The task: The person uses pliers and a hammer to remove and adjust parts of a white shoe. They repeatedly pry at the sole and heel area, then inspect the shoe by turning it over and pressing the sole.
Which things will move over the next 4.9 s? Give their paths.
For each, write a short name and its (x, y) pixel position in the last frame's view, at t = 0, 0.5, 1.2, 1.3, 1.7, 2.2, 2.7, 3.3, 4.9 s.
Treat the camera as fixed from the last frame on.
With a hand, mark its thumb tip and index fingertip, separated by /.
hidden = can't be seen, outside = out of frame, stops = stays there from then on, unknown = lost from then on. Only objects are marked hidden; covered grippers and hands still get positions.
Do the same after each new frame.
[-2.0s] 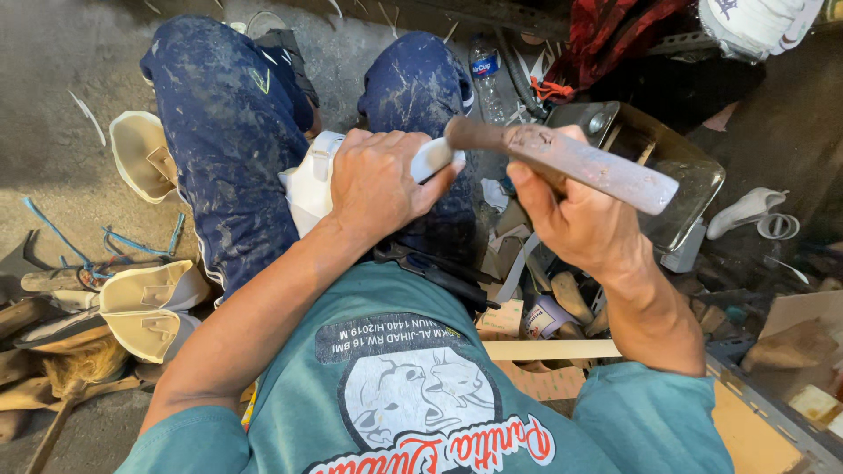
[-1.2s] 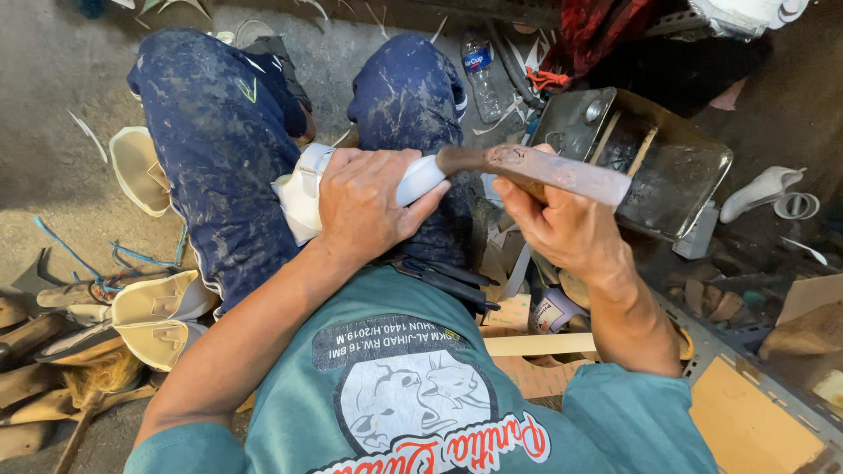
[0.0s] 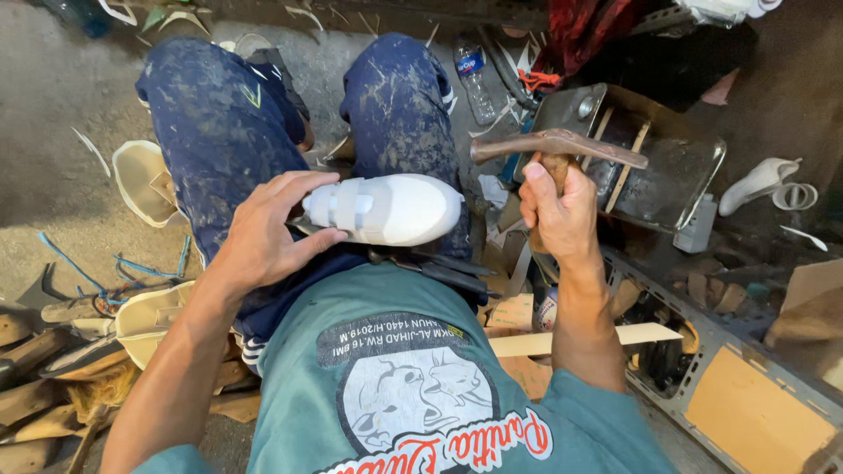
white strap shoe on a last: (375, 211) (333, 135) (332, 137) (333, 133) (332, 140) (325, 142) (323, 138) (326, 139) (308, 144)
cobbler's hammer with wooden handle: (553, 161) (531, 156) (501, 118) (530, 101) (478, 160) (509, 155) (536, 129) (486, 108) hidden
left hand: (345, 233)/(337, 172) (335, 183)/(295, 145) (339, 182)/(304, 130) (340, 182)/(302, 130) (348, 179)/(310, 131) (344, 180)/(309, 129) (345, 178)/(309, 128) (349, 179)/(314, 132) (365, 243)/(352, 216)
right hand: (531, 162)/(520, 182) (507, 166)/(506, 174) (472, 123)/(480, 106) (492, 113)/(495, 115) (444, 162)/(455, 143) (449, 154)/(460, 135) (484, 143)/(497, 130) (436, 118)/(442, 93) outside

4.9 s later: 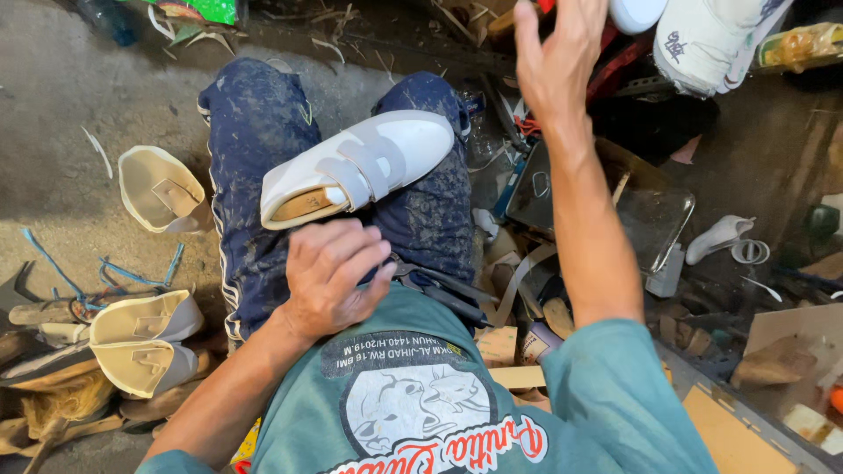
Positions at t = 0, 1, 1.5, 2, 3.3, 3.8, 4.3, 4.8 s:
white strap shoe on a last: (358, 166) (368, 159) (367, 163) (366, 164) (344, 183) (347, 185) (356, 188) (320, 158)
black-handled pincer pliers: (441, 290) (441, 290) (441, 290) (441, 290) (441, 290) (441, 290) (439, 291) (427, 235)
left hand: (398, 258)/(390, 233) (378, 202)/(369, 162) (377, 206)/(370, 164) (381, 194)/(371, 161) (291, 153)/(351, 134) (295, 159)/(360, 148) (338, 142)/(293, 76) (313, 173)/(293, 109)
right hand: (502, 32)/outside (447, 180)/(430, 145) (435, 174)/(417, 139) (441, 178)/(424, 142) (489, 238)/(490, 231) (472, 239)/(476, 233) (456, 293)/(457, 279) (421, 258)/(400, 239)

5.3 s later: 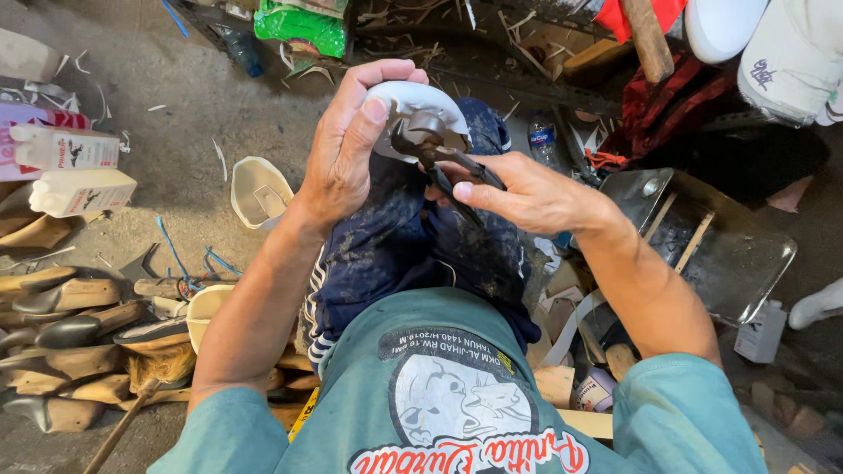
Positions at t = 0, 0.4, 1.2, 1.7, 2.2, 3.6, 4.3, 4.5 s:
white strap shoe on a last: (415, 112) (427, 99) (435, 91) (448, 108) (480, 141) (453, 131) (442, 123) (442, 126)
black-handled pincer pliers: (445, 163) (456, 151) (472, 155) (527, 163) (568, 232) (506, 241) (468, 194) (481, 191)
left hand: (377, 101)/(406, 71) (396, 95)/(427, 66) (414, 90)/(439, 64) (441, 125)/(466, 90) (508, 199)/(532, 159) (452, 182)/(472, 134) (417, 150)/(443, 102) (416, 179)/(450, 110)
right hand: (456, 192)/(430, 185) (480, 173)/(448, 168) (485, 180)/(457, 171) (550, 181)/(518, 168) (637, 250)/(612, 230) (511, 263)/(466, 248) (482, 223)/(445, 210) (500, 219)/(471, 206)

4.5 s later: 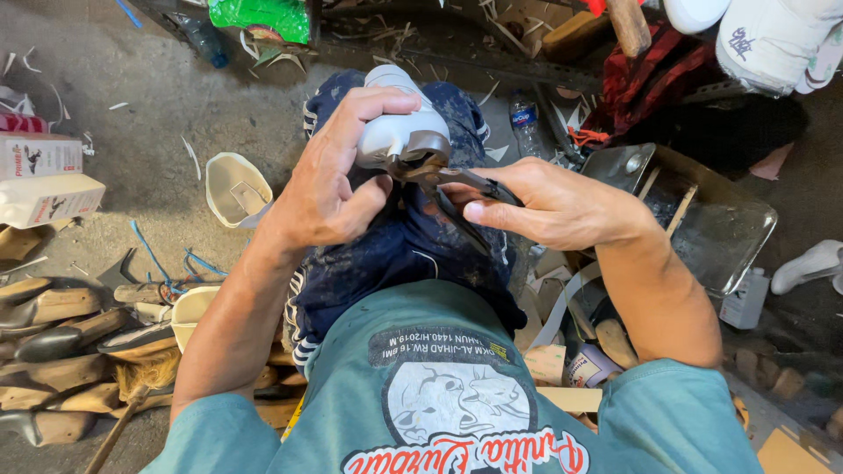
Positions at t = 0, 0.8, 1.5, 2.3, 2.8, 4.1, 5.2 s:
white strap shoe on a last: (402, 122) (427, 141) (415, 151) (409, 142) (429, 151) (435, 156) (411, 127)
black-handled pincer pliers: (450, 187) (504, 250) (478, 257) (475, 241) (503, 266) (503, 271) (465, 230)
left hand: (379, 180)/(408, 105) (423, 201)/(453, 158) (436, 217)/(400, 142) (414, 196)/(420, 150) (439, 202)/(450, 170) (447, 210)/(457, 183) (410, 181)/(417, 133)
right hand: (470, 217)/(442, 202) (511, 277)/(487, 260) (474, 258)/(472, 231) (474, 259)/(459, 271) (501, 286)/(479, 291) (502, 291)/(478, 280) (463, 244)/(460, 227)

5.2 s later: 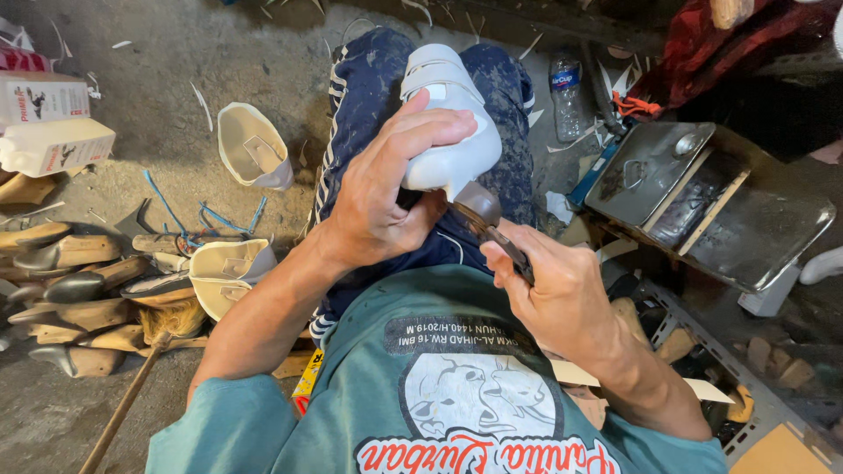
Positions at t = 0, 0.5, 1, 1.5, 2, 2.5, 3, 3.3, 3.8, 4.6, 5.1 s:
white strap shoe on a last: (448, 118) (448, 125) (439, 136) (440, 129) (443, 136) (436, 132) (436, 154) (433, 138) (431, 154) (394, 139) (436, 159)
cobbler's hammer with wooden handle: (731, 12) (731, 12) (731, 12) (731, 12) (731, 12) (731, 12) (731, 12) (731, 12) (731, 12) (731, 12) outside
black-handled pincer pliers: (498, 234) (487, 250) (471, 260) (484, 240) (494, 249) (480, 236) (477, 262) (458, 230) (448, 260) (471, 301) (398, 260)
left hand: (442, 178)/(456, 132) (439, 216)/(462, 157) (418, 198)/(437, 154) (410, 177)/(426, 130) (412, 186)/(429, 138) (411, 183)/(422, 135) (409, 196)/(418, 154) (396, 180)/(402, 131) (410, 203)/(414, 163) (380, 176)/(330, 110) (401, 139)/(372, 87)
right hand: (494, 249)/(493, 231) (495, 252)/(492, 236) (477, 244)/(467, 219) (482, 230)/(478, 216) (487, 240)/(471, 211) (488, 217)/(481, 203) (472, 238)/(457, 212) (450, 214)/(450, 197) (446, 238)/(443, 227) (489, 279)/(487, 243) outside

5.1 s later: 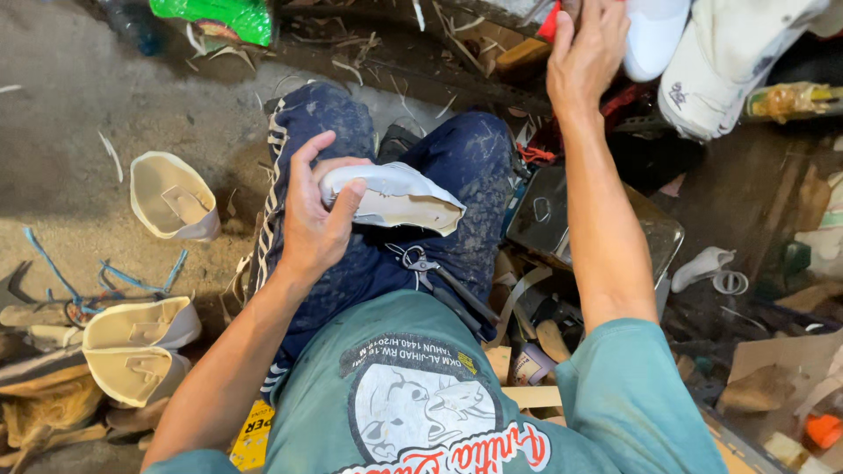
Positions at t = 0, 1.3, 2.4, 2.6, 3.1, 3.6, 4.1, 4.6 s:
white strap shoe on a last: (393, 198) (388, 189) (378, 186) (390, 191) (381, 194) (389, 239) (399, 231) (414, 184)
cobbler's hammer with wooden handle: (569, 13) (407, 171) (376, 202) (442, 214) (411, 208) (530, 291) (555, 311) (611, 0)
left hand: (361, 181)/(330, 136) (365, 175)/(325, 123) (375, 194)/(314, 120) (376, 194)/(315, 120) (375, 197)/(315, 123) (394, 283)/(370, 202) (400, 277)/(376, 194) (421, 213)/(423, 170)
right hand: (566, 12)/outside (432, 196)/(434, 180) (413, 207)/(422, 201) (446, 209)/(436, 212) (422, 196)/(421, 195) (496, 280)/(485, 276) (474, 279)/(474, 271) (559, 23)/outside

